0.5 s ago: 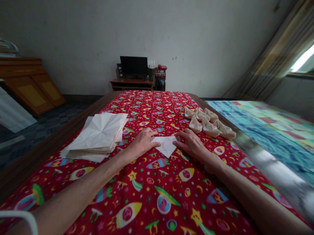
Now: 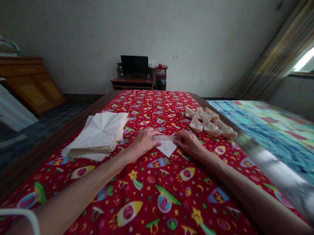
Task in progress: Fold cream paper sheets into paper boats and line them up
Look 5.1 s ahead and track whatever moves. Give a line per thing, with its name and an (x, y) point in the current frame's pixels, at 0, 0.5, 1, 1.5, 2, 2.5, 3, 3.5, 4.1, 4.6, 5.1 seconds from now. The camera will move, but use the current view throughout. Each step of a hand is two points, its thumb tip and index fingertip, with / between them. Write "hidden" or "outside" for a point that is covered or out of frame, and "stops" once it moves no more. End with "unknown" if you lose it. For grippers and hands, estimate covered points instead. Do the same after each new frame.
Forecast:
left hand: (160, 143)/(160, 136) (157, 140)/(157, 142) (153, 145)/(155, 146) (159, 153)/(170, 146) (172, 163)/(174, 147) (163, 165)/(164, 149) (157, 143)/(155, 138) (158, 145)/(157, 143) (158, 140)/(159, 142) (158, 154)/(156, 155) (155, 147)/(153, 151)
right hand: (176, 141)/(175, 140) (177, 139)/(177, 142) (179, 145)/(178, 147) (179, 147)/(178, 149) (176, 152)/(172, 142) (179, 154)/(172, 147) (174, 144)/(177, 139) (175, 144)/(172, 131) (179, 142)/(178, 145) (181, 153)/(179, 155) (182, 147)/(184, 153)

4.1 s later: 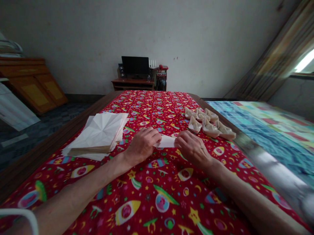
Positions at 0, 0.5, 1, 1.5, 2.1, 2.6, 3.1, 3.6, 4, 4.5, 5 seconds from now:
left hand: (157, 140)/(158, 143) (157, 154)/(155, 156) (154, 147)/(152, 152) (154, 146)/(150, 150) (153, 147)/(155, 138) (172, 163)/(176, 149) (173, 164)/(176, 152) (157, 162)/(163, 152) (147, 159)/(152, 151) (147, 153)/(151, 149) (151, 149)/(149, 135)
right hand: (177, 142)/(177, 146) (180, 153)/(178, 156) (181, 148)/(183, 153) (179, 147)/(183, 150) (180, 146)/(184, 151) (179, 146)/(183, 151) (176, 159)/(168, 147) (178, 165)/(172, 151) (181, 159)/(175, 153) (168, 151)/(167, 153) (169, 147)/(169, 148)

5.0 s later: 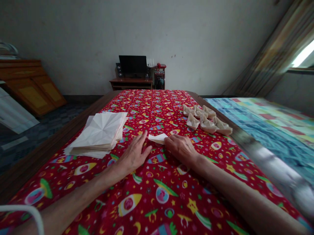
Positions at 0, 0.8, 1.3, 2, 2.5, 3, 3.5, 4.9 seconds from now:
folded cream paper sheet: (161, 139) (163, 133) (166, 143) stops
left hand: (150, 145)/(148, 133) (164, 139)/(166, 132) (159, 140)/(166, 136) (160, 144)/(165, 141) (161, 145)/(165, 139) (163, 147)/(165, 146) (163, 147)/(166, 146) (161, 142)/(155, 145)
right hand: (168, 143)/(168, 145) (170, 137)/(170, 137) (175, 142)/(172, 137) (174, 147)/(169, 145) (173, 146)/(172, 148) (172, 147)/(171, 148) (172, 150)/(171, 153) (170, 140)/(171, 144)

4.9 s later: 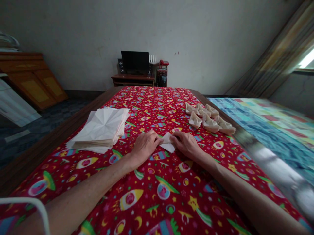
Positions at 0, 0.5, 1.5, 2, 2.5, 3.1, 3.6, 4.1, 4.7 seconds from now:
folded cream paper sheet: (167, 142) (167, 142) (170, 142) (168, 143) (168, 142) (170, 140) (172, 136) (166, 146) (166, 145)
left hand: (162, 139)/(157, 142) (162, 139)/(157, 142) (167, 150)/(171, 142) (165, 150)/(168, 143) (158, 144)/(158, 143) (167, 133)/(163, 142) (168, 135)/(166, 125) (162, 141)/(167, 134) (162, 148)/(165, 148)
right hand: (172, 137)/(173, 141) (172, 138)/(176, 141) (174, 139)/(174, 139) (183, 161)/(171, 145) unknown

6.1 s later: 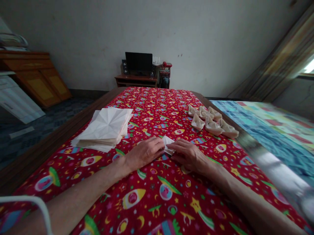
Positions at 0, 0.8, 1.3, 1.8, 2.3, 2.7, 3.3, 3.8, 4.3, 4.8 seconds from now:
left hand: (165, 152)/(165, 152) (160, 146)/(159, 148) (159, 144)/(156, 145) (165, 148)/(169, 142) (166, 152)/(169, 145) (164, 152)/(169, 146) (160, 152)/(163, 148) (158, 147)/(159, 149) (162, 147)/(160, 144) (165, 144)/(162, 143)
right hand: (173, 157)/(166, 150) (171, 141)/(172, 146) (168, 140)/(172, 142) (168, 139)/(172, 142) (170, 138)/(173, 141) (176, 156)/(166, 149) (173, 153)/(168, 151) (174, 149)/(173, 153) (172, 146)/(172, 147) (172, 145)/(172, 147)

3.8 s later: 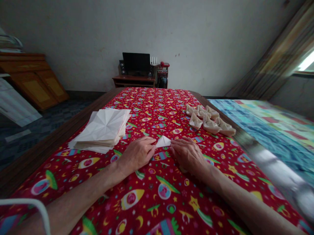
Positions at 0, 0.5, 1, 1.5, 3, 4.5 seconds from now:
left hand: (156, 147)/(157, 149) (161, 147)/(159, 144) (163, 144)/(160, 142) (164, 141)/(162, 135) (158, 151)/(165, 147) (162, 144)/(156, 147)
right hand: (172, 148)/(171, 152) (170, 146)/(171, 147) (170, 145)/(170, 147) (168, 139)/(169, 143) (172, 150)/(168, 149) (165, 145)/(171, 145)

